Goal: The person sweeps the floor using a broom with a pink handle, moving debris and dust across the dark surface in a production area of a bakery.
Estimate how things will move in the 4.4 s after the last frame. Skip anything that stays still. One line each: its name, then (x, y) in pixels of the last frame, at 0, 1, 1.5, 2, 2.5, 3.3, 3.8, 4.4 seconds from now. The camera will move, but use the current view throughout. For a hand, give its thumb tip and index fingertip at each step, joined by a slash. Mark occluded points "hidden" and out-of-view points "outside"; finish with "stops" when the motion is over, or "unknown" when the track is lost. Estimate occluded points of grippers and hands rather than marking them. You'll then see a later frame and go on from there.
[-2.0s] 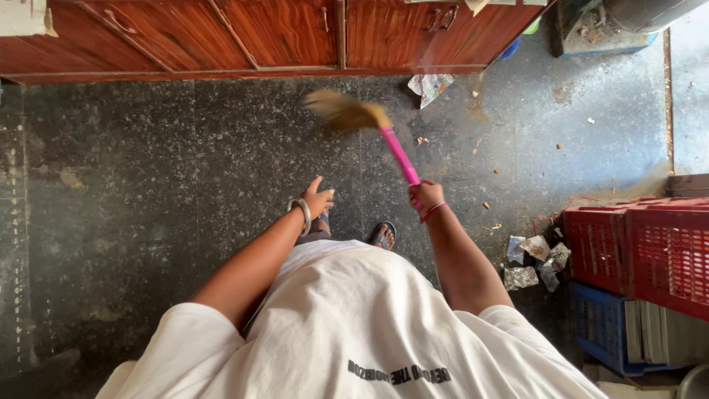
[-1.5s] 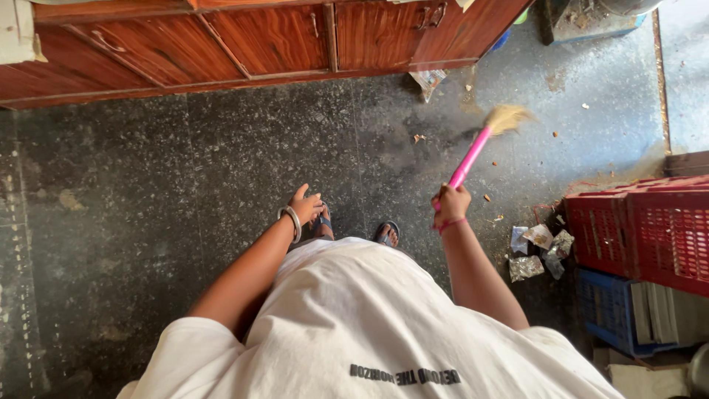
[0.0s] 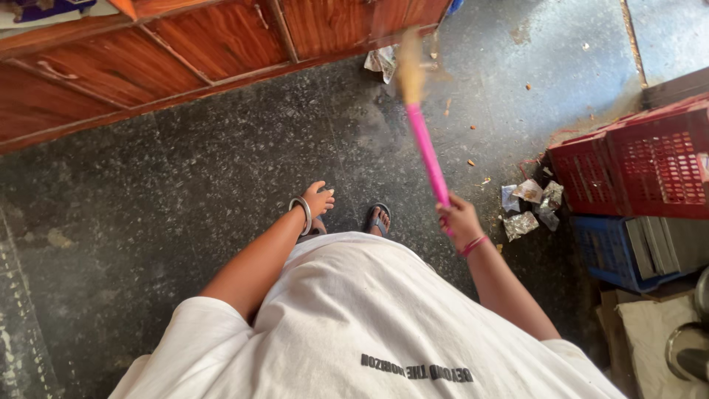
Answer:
grass broom with pink handle: (414, 111) (443, 89) (466, 75) (368, 125) (453, 78) (515, 17) (453, 109) (541, 11)
left hand: (332, 191)/(322, 183) (335, 189)/(326, 182) (323, 185)/(312, 171) (295, 164)/(290, 157) (284, 159)/(282, 154) (355, 97)/(351, 92) (400, 61)/(400, 64) (449, 38)/(448, 46)
right hand: (438, 208)/(441, 193) (433, 172)/(435, 163) (440, 135)/(443, 129) (403, 195)/(409, 179) (410, 161)/(419, 152) (466, 95)/(471, 90) (436, 179)/(436, 187) (446, 101)/(442, 115)

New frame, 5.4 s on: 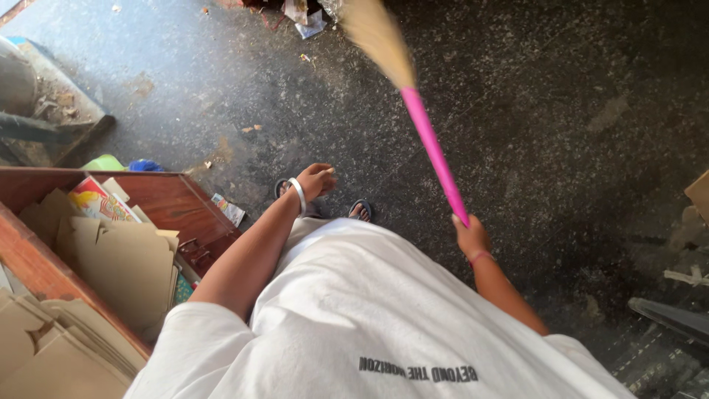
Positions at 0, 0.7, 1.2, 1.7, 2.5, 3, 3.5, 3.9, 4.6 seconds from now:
grass broom with pink handle: (410, 94) (314, 149) (353, 24) (372, 53) outside outside outside (390, 8) outside
left hand: (330, 169)/(331, 168) (275, 144)/(278, 147) (286, 98)/(292, 103) (277, 98)/(279, 103) (307, 56)/(307, 64) (289, 78)/(290, 83) (285, 60)/(289, 66) (255, 62)/(259, 70) (191, 83)/(201, 91)
right hand: (453, 216)/(460, 220) (373, 218)/(374, 213) (380, 168)/(390, 161) (378, 131)/(379, 134) (434, 95)/(441, 81) outside (360, 32)/(358, 16) (414, 84)/(415, 102) (237, 56)/(249, 57)

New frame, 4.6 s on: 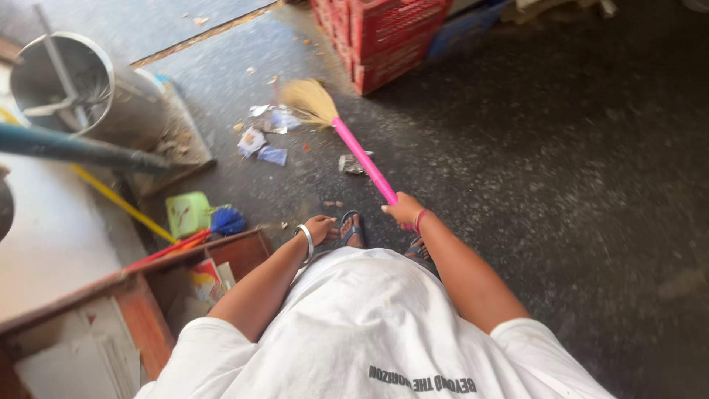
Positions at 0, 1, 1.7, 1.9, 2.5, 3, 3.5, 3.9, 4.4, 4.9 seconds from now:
grass broom with pink handle: (337, 122) (343, 161) (370, 140) (374, 148) (332, 28) (364, 133) (265, 71) (263, 194) (236, 150) (236, 64)
left hand: (335, 218)/(336, 220) (341, 198)/(345, 200) (339, 175)/(343, 179) (345, 153)/(351, 158) (356, 123)/(361, 127) (338, 158)/(344, 160) (320, 196)/(326, 197) (314, 209)/(321, 209) (315, 200)/(322, 201) (311, 164)/(316, 169)
right hand: (384, 209)/(392, 209) (390, 226)/(395, 226) (430, 189)/(433, 191) (415, 175)/(427, 176) (444, 89)/(444, 86) (437, 110)/(425, 109) (350, 110)/(350, 108) (340, 162)/(330, 160) (327, 142)/(312, 141) (295, 90)/(296, 89)

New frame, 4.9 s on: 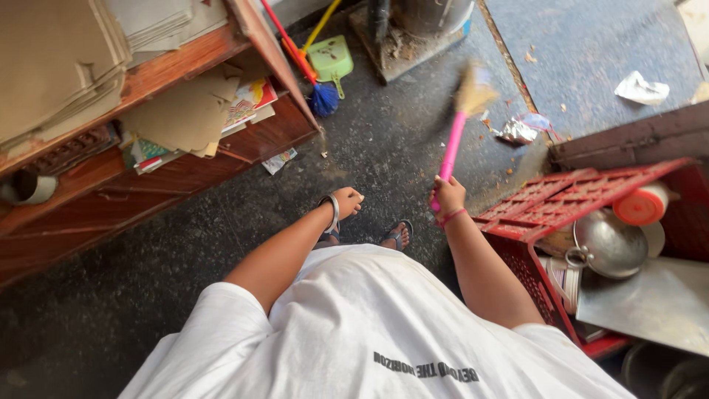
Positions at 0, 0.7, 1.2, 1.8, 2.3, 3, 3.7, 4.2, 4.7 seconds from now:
grass broom with pink handle: (460, 117) (331, 190) (398, 112) (382, 102) (383, 166) (398, 199) (578, 112) (502, 110) (609, 42)
left hand: (363, 193)/(361, 196) (340, 201)/(339, 204) (315, 201)/(316, 207) (322, 197)/(323, 203) (340, 199)/(342, 204) (360, 194)/(363, 199) (424, 172)/(429, 179) (447, 144)/(448, 153) (459, 40)/(459, 52)
right hand: (436, 176)/(437, 177) (392, 240)/(392, 227) (396, 208)/(402, 194) (377, 183)/(382, 171) (413, 232)/(418, 218) (445, 312)/(449, 283) (514, 199)/(521, 191) (502, 168)/(506, 164) (533, 130)/(545, 125)

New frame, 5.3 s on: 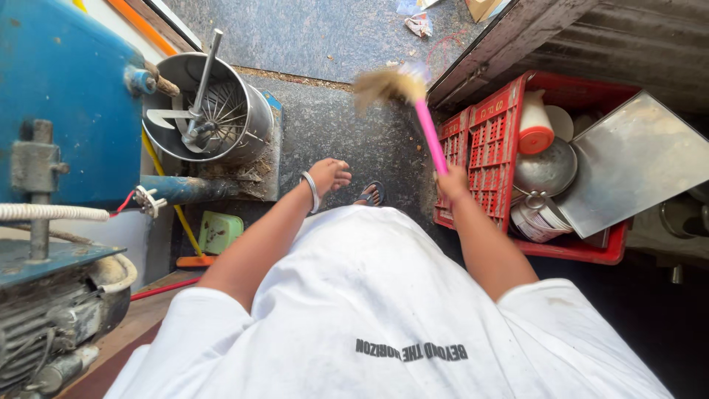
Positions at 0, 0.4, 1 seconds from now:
grass broom with pink handle: (421, 104) (439, 52) (400, 277)
left hand: (342, 163)/(346, 166) (359, 138)/(362, 142) (379, 131)/(381, 139)
right hand: (433, 172)/(434, 165) (432, 168)/(433, 176) (329, 385)/(336, 393)

